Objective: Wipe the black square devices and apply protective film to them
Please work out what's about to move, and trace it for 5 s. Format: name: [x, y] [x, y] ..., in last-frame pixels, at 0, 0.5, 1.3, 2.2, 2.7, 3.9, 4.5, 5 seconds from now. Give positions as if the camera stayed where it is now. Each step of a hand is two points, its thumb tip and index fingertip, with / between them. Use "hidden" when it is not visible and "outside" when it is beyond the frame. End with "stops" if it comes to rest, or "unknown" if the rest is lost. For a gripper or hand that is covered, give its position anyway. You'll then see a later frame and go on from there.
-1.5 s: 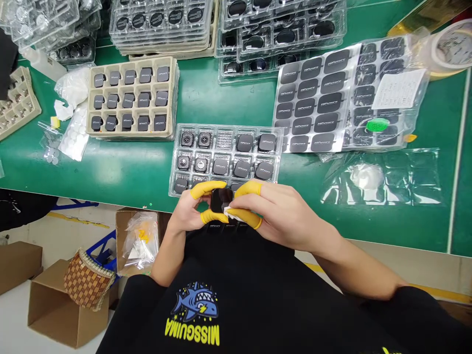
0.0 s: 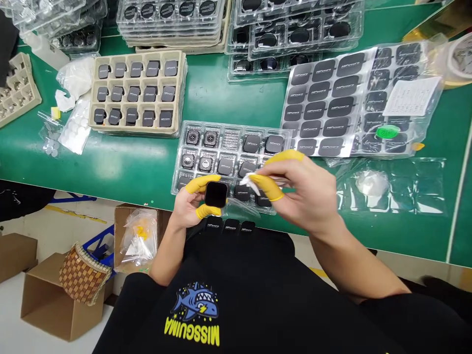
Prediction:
black square smartwatch body: [215, 195] [220, 198] [221, 198] [217, 200] [218, 200] [225, 219] [223, 237] [233, 230]
white wiping cloth: [249, 183] [236, 204] [235, 188] [240, 198] [238, 201] [374, 183] stops
clear backing strip with black films: [231, 222] [231, 225] [231, 226] [228, 226] [229, 226] [246, 234] [250, 221] [250, 223]
black protective film: hidden hidden hidden hidden hidden hidden [235, 199] [226, 196]
left hand: [218, 218]/[217, 180] [223, 225]/[222, 182] [223, 218]/[223, 183] [221, 226]/[220, 185] [222, 226]/[221, 184] [223, 251]/[226, 200] [219, 269]/[233, 226] [235, 261]/[242, 216]
right hand: [251, 176]/[252, 180] [240, 201]/[238, 200] [241, 180]/[242, 185] [245, 192]/[242, 194] [241, 195]/[241, 196] [254, 225]/[256, 193] [237, 201]/[235, 203] [236, 199]/[230, 192]

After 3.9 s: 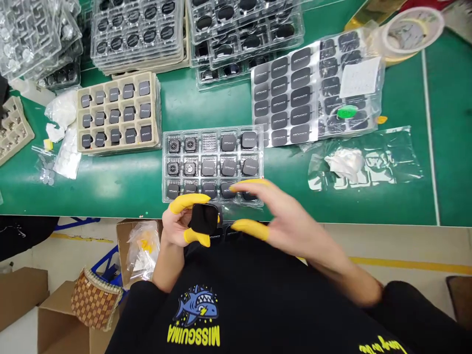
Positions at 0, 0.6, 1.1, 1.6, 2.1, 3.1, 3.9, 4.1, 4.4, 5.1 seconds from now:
black square smartwatch body: [204, 218] [208, 234] [215, 226] [219, 225] [218, 228] [212, 205] [208, 204] [207, 204] [208, 205] [205, 199]
clear backing strip with black films: [223, 229] [231, 217] [232, 219] [232, 214] [239, 202] [236, 199] [233, 203] [233, 202] [233, 202] [227, 194]
black protective film: hidden [217, 198] [209, 196] [215, 196] [227, 176] [211, 201] [206, 202] stops
left hand: [205, 248]/[203, 201] [205, 266]/[214, 223] [220, 257]/[222, 213] [227, 255]/[226, 212] [229, 258]/[227, 214] [220, 232]/[216, 189] [217, 229]/[216, 188] [216, 228]/[215, 188] [215, 230]/[215, 190] [215, 225]/[212, 187]
right hand: [235, 220]/[233, 190] [218, 200]/[219, 202] [219, 199]/[213, 193] [224, 191]/[220, 195] [233, 173]/[235, 178] [215, 192]/[224, 198] [212, 193]/[218, 201] [212, 195]/[217, 203] [211, 194]/[217, 202] [204, 213]/[210, 194]

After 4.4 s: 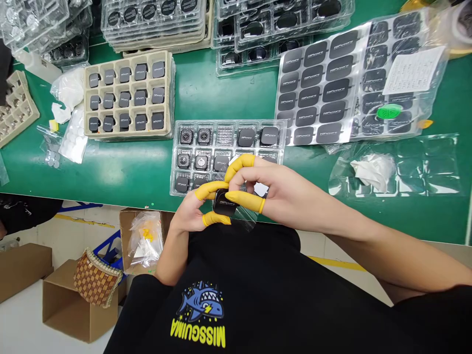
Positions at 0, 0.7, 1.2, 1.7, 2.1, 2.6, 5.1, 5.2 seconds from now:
black square smartwatch body: [224, 204] [223, 198] [221, 197] [223, 174] [224, 135] stops
clear backing strip with black films: [249, 202] [243, 193] [234, 214] [234, 203] [199, 212] [175, 200] [188, 203] [187, 201]
black protective film: [226, 203] [223, 198] [221, 197] [223, 174] [224, 135] stops
left hand: [227, 229]/[230, 187] [228, 224]/[226, 184] [222, 215]/[222, 184] [216, 204]/[207, 170] [164, 220]/[160, 188] [134, 187]/[129, 177] [172, 212]/[175, 199] [171, 210]/[174, 201]
right hand: [228, 192]/[233, 201] [218, 211]/[224, 191] [219, 188]/[229, 197] [212, 173]/[217, 176] [217, 129]/[222, 128] [201, 249]/[182, 188] [358, 259]/[339, 205] [227, 213]/[221, 183]

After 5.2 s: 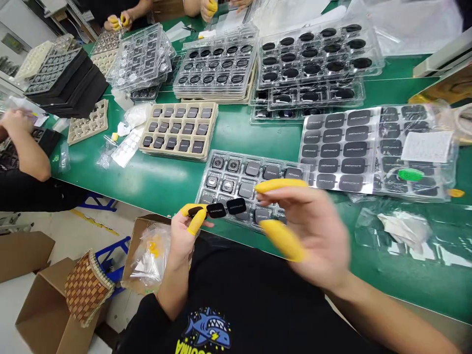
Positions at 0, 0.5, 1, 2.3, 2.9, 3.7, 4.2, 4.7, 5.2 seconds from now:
black square smartwatch body: [228, 186] [228, 186] [228, 186] [229, 181] [220, 216] [237, 228] [242, 223] [226, 218] [237, 219]
white wiping cloth: [405, 230] [405, 230] [405, 230] [405, 230] [405, 230] [405, 230] [405, 230] [405, 230] [397, 217]
clear backing strip with black films: [217, 210] [218, 207] [215, 199] [211, 223] hidden hidden hidden [249, 220] [258, 225]
left hand: [205, 213]/[204, 209] [209, 202]/[205, 193] [208, 244]/[185, 208] [197, 215]/[212, 214] [205, 223]/[207, 211] [240, 239]/[241, 210] [242, 230]/[243, 208] [234, 224]/[229, 205] [245, 227]/[239, 206]
right hand: [264, 216]/[264, 190] [234, 206]/[240, 211] [217, 222]/[218, 221] [230, 185]/[228, 179] [203, 217]/[212, 210] [242, 226]/[238, 219] [242, 217]/[240, 220] [355, 212]/[355, 217] [438, 218]/[454, 215]

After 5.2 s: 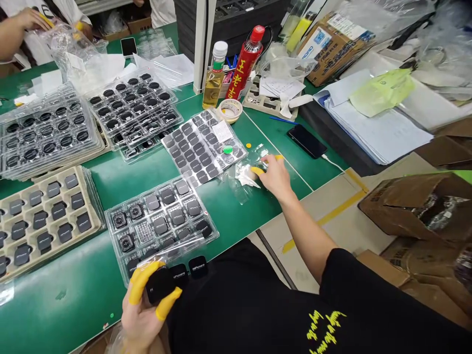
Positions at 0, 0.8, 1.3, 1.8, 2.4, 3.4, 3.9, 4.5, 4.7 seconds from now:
black square smartwatch body: [160, 285] [165, 263] [163, 269] [155, 274] [154, 276] [158, 276] [162, 275] [160, 280] [162, 279]
white wiping cloth: [248, 176] [173, 266] [164, 257] [163, 268] [172, 251] [167, 259] [163, 267] [177, 267] [169, 283]
clear backing strip with black films: [182, 268] [177, 245] [174, 249] [170, 254] [168, 269] [173, 274] [174, 276] [174, 274] [171, 265]
left hand: [174, 283]/[156, 267] [181, 271]/[164, 248] [180, 277]/[162, 255] [176, 286]/[153, 257] [175, 290]/[150, 259] [178, 293]/[155, 261] [181, 299]/[159, 259] [175, 310]/[157, 263] [176, 311]/[159, 262]
right hand: [256, 169]/[259, 163] [191, 260]/[171, 275] [174, 262]/[157, 269] [182, 274]/[159, 283] [187, 251]/[173, 259] [167, 258]/[164, 263] [165, 262]/[156, 268] [184, 257]/[175, 269] [170, 281]/[166, 285]

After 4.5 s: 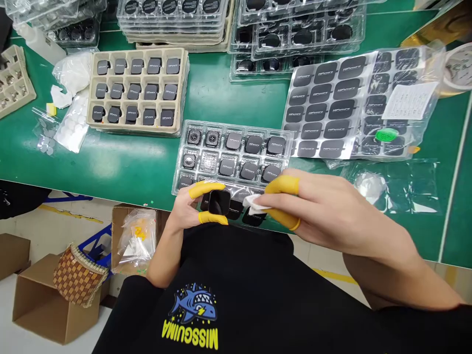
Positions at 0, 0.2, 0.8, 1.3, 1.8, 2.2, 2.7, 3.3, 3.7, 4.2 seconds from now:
white wiping cloth: [254, 205] [235, 212] [258, 198] [226, 203] [279, 200] [246, 216] [253, 208] [246, 209] [238, 216] [279, 193]
clear backing strip with black films: [237, 207] [240, 199] [234, 208] [237, 190] [235, 206] [236, 194] [229, 203] [234, 193] [236, 194] [240, 209]
left hand: [224, 232]/[222, 189] [226, 234]/[226, 189] [222, 230]/[217, 187] [231, 230]/[226, 188] [222, 231]/[215, 185] [227, 233]/[220, 186] [217, 230]/[211, 184] [223, 234]/[216, 185] [229, 232]/[221, 188] [225, 235]/[219, 188]
right hand: [272, 202]/[255, 205] [245, 211]/[236, 211] [267, 194]/[260, 197] [236, 203]/[228, 202] [276, 200]/[277, 202] [243, 210]/[228, 213] [274, 210]/[242, 210] [262, 214]/[244, 221] [246, 214]/[228, 220] [275, 189]/[264, 192]

